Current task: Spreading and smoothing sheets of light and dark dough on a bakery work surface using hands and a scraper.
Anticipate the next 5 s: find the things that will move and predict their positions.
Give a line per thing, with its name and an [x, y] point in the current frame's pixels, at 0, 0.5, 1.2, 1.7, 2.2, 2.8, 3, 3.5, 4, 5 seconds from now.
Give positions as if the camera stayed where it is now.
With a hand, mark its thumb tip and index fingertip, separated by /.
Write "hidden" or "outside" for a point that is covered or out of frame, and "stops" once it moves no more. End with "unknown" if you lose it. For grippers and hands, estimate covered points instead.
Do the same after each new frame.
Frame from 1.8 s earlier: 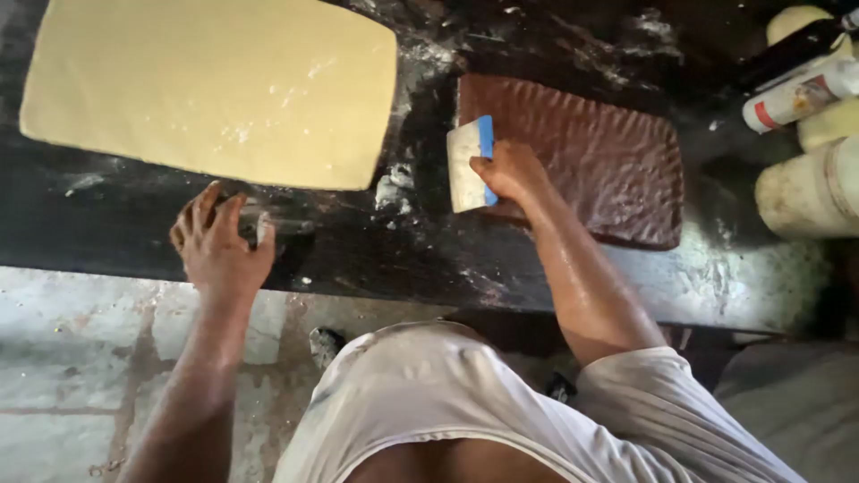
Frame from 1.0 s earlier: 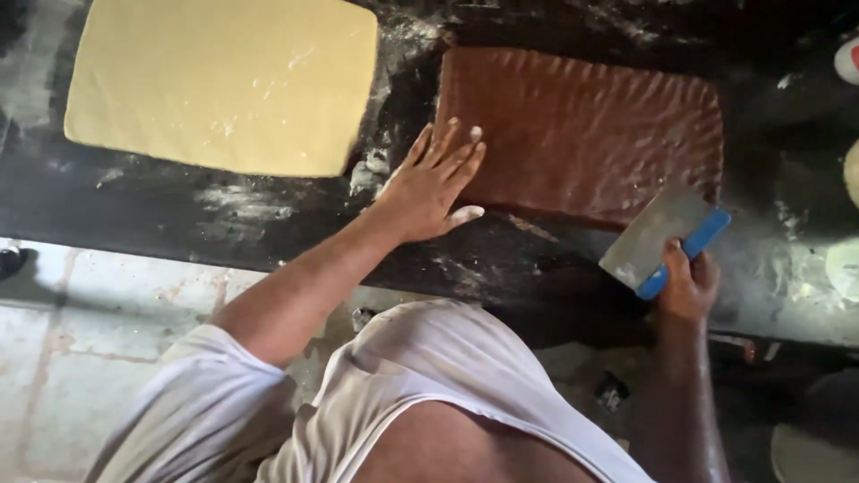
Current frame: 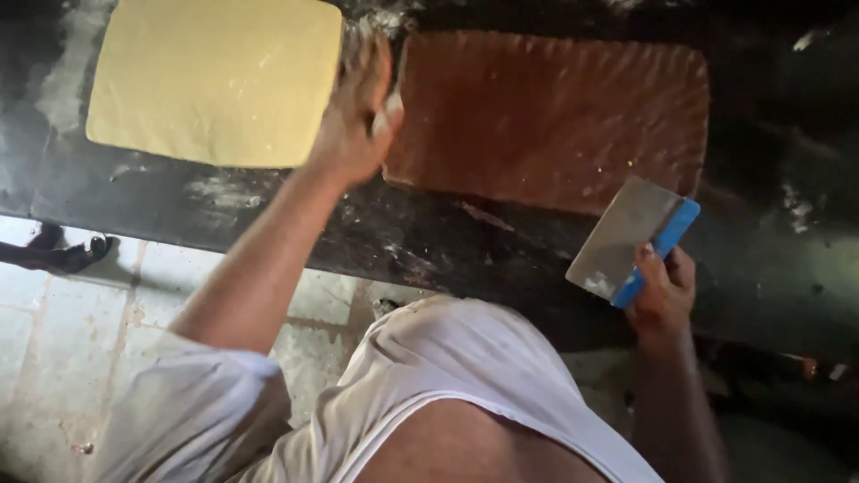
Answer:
metal dough scraper with blue handle: [632, 241] [637, 244] [626, 249] [708, 254] [725, 264] [724, 263] [721, 266] [714, 259] [718, 267] [727, 269]
left hand: [401, 92]/[376, 29] [351, 51]/[346, 13] [446, 103]/[417, 44] [474, 82]/[454, 26] [502, 32]/outside [574, 41]/outside [593, 47]/outside [632, 61]/[615, 8] [688, 84]/[676, 26] [758, 134]/[768, 77]
right hand: [650, 251]/[641, 249] [653, 252]/[644, 247] [642, 255]/[635, 251] [717, 269]/[708, 270] [743, 281]/[732, 288] [740, 280]/[733, 270] [735, 276]/[719, 287] [736, 281]/[733, 269] [730, 281]/[726, 281] [742, 285]/[738, 279]

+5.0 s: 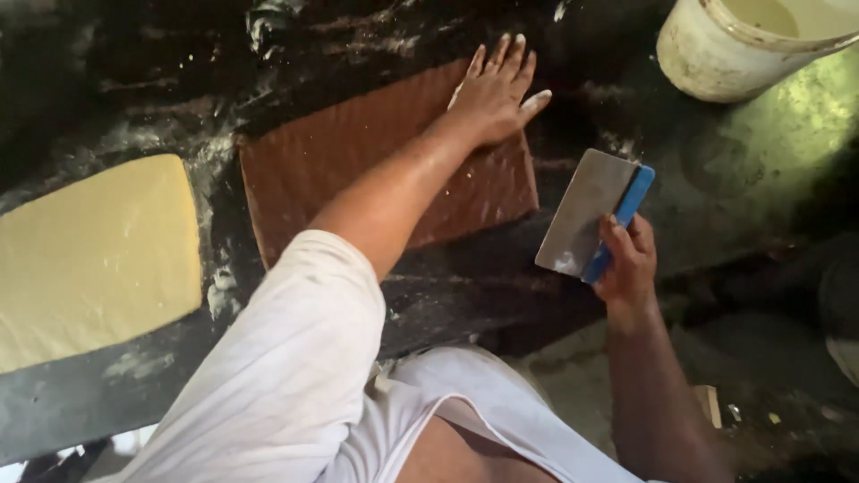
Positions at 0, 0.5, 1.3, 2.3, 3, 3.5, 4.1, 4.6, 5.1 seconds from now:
metal dough scraper with blue handle: [595, 216] [607, 213] [611, 198] [623, 195] [623, 188] [640, 194] [635, 208] [635, 211] [633, 217]
left hand: [546, 98]/[531, 48] [588, 131]/[580, 68] [530, 196]/[519, 131] [411, 195]/[371, 138] [350, 208]/[309, 166] [309, 182]/[263, 144] [310, 154]/[278, 125] [317, 113]/[279, 81] [364, 103]/[332, 71]
right hand: [613, 224]/[608, 220] [628, 215]/[619, 208] [631, 205]/[621, 194] [642, 205]/[634, 199] [630, 218]/[630, 211] [672, 220]/[670, 215] [647, 239]/[653, 227] [657, 220]/[649, 217] [649, 219]/[642, 213]

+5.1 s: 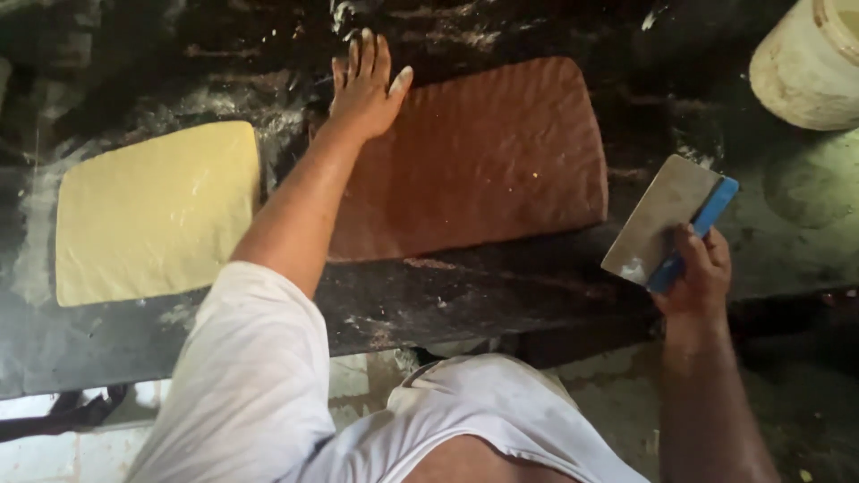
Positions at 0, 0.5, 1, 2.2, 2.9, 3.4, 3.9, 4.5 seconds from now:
metal dough scraper with blue handle: [668, 224] [660, 208] [655, 218] [562, 35] [370, 78] [322, 85] [303, 137] [332, 49]
left hand: [408, 83]/[382, 49] [471, 103]/[445, 54] [501, 91]/[475, 44] [299, 239]/[267, 201] [233, 320]/[203, 309] [233, 322]/[207, 314] [236, 326]/[210, 317] [242, 322]/[216, 315]
right hand: [685, 228]/[678, 221] [679, 219]/[671, 210] [672, 224]/[667, 219] [565, 68]/[581, 62] [381, 87]/[382, 66] [337, 106]/[340, 84] [316, 140]/[315, 124] [345, 59]/[348, 39]

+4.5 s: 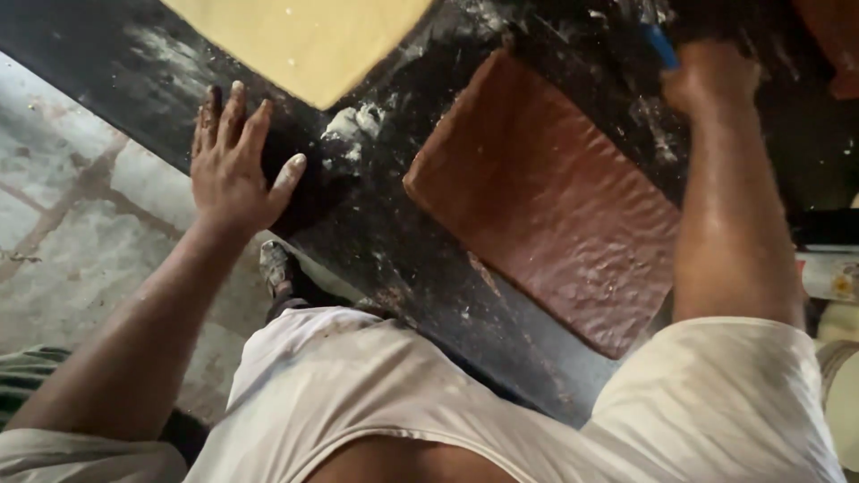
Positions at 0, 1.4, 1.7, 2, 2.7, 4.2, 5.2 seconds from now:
metal dough scraper with blue handle: [664, 50] [716, 243] [701, 263] [692, 280] [611, 358] [474, 172] [542, 277]
left hand: [300, 158]/[264, 103] [302, 135]/[273, 86] [307, 131]/[279, 78] [320, 146]/[304, 84] [280, 118]/[263, 56] [296, 138]/[278, 83] [295, 141]/[281, 84]
right hand: [661, 78]/[678, 66] [716, 251]/[732, 260] [704, 266]/[717, 279] [695, 288]/[703, 298] [630, 368]/[641, 362] [472, 187]/[490, 190] [544, 286]/[554, 279]

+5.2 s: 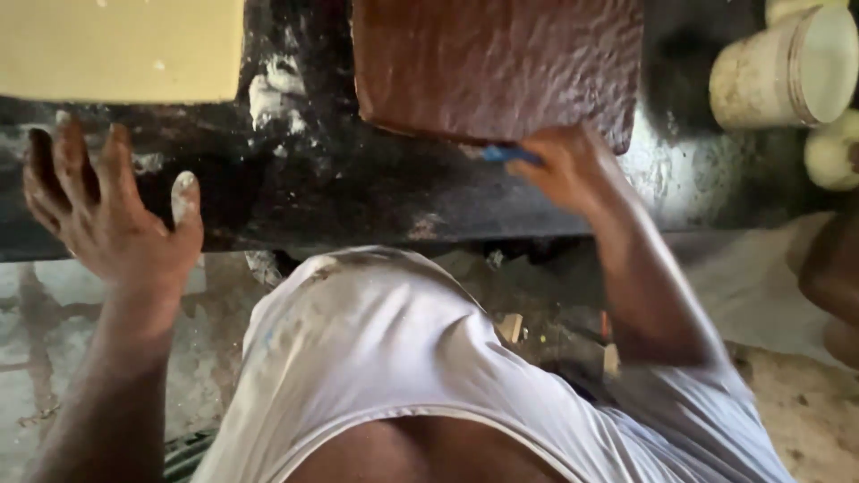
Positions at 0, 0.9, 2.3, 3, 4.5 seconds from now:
metal dough scraper with blue handle: [507, 154] [598, 167] [263, 18] outside [287, 45]
left hand: [186, 176]/[120, 123] [161, 185]/[95, 147] [118, 222]/[67, 180] [126, 226]/[69, 180] [110, 212]/[47, 166]
right hand: [514, 162]/[519, 150] [599, 180]/[605, 162] [262, 15]/[290, 6] outside [284, 30]/[310, 22]

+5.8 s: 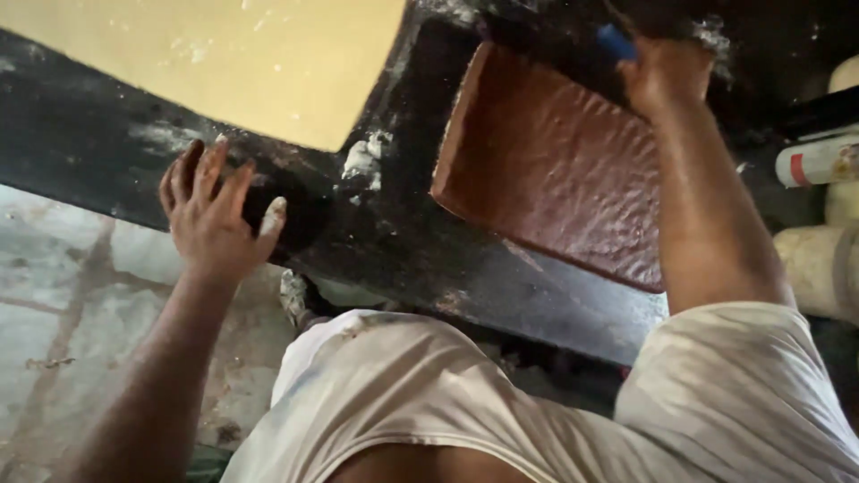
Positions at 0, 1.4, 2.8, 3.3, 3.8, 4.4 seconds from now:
metal dough scraper with blue handle: [621, 43] [760, 163] [704, 284] [652, 314] [599, 248] [543, 223]
left hand: [276, 199]/[247, 171] [281, 202]/[259, 178] [281, 194]/[257, 157] stops
right hand: [608, 66]/[624, 58] [745, 175]/[760, 179] [700, 267]/[713, 281] [663, 316]/[677, 321] [608, 260]/[615, 243] [546, 235]/[555, 222]

